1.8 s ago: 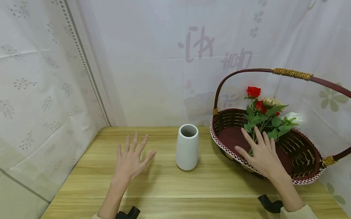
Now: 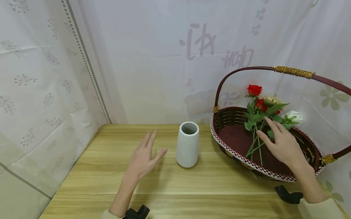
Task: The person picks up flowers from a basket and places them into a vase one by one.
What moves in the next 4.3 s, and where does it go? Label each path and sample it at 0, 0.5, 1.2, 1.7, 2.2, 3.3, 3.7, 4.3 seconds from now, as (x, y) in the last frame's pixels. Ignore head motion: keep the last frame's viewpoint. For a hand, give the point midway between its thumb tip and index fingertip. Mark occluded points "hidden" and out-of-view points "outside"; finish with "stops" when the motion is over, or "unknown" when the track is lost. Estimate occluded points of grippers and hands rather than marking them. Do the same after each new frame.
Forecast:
left hand: (156, 140) (159, 140) (161, 139) (166, 139) (169, 139) (177, 139) (178, 139) (181, 139)
right hand: (259, 125) (269, 122) (276, 125) (278, 127) (276, 129) (269, 138) stops

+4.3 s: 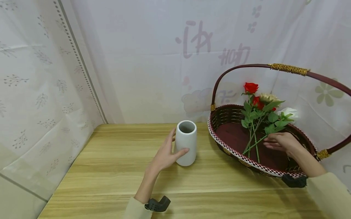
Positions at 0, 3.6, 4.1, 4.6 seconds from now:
white rose with leafy stem: (277, 127) hidden (283, 118) (282, 115)

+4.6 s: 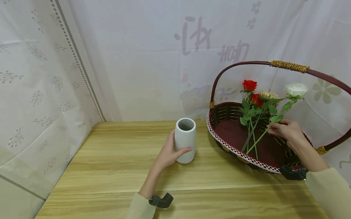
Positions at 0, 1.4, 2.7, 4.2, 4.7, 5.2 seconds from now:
white rose with leafy stem: (282, 112) (267, 103) (241, 103) (214, 88) (208, 78) (200, 68)
right hand: (268, 122) (253, 113) (232, 114) (207, 103) (201, 94) (193, 85)

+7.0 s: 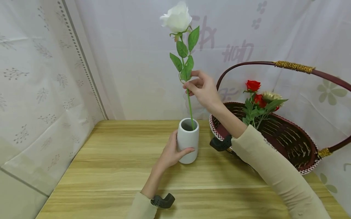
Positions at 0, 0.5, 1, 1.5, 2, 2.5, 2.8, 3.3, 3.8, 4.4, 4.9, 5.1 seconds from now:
white rose with leafy stem: (184, 64) (179, 73) (174, 81) (171, 88) (169, 94) (167, 97) (166, 98) (165, 103) stops
right hand: (181, 79) (178, 86) (175, 92) (174, 99) (173, 106) (172, 110) (171, 111) (172, 115) (172, 117) (173, 117) (176, 116) (178, 115)

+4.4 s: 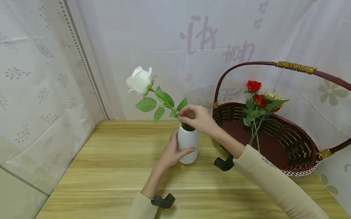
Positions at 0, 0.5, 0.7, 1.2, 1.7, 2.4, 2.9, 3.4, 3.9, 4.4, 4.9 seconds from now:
right hand: (174, 118) (177, 116) (178, 115) (183, 117) (188, 118) (200, 117) (208, 116) (219, 117) (230, 116) (238, 114) (246, 111)

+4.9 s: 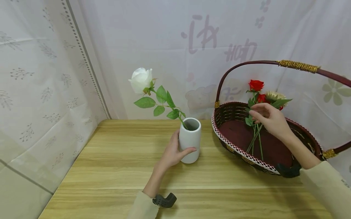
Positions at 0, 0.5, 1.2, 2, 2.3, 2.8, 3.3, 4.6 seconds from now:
right hand: (248, 110) (255, 108) (264, 107) (266, 112) (265, 114) (263, 118) (261, 121) (266, 114)

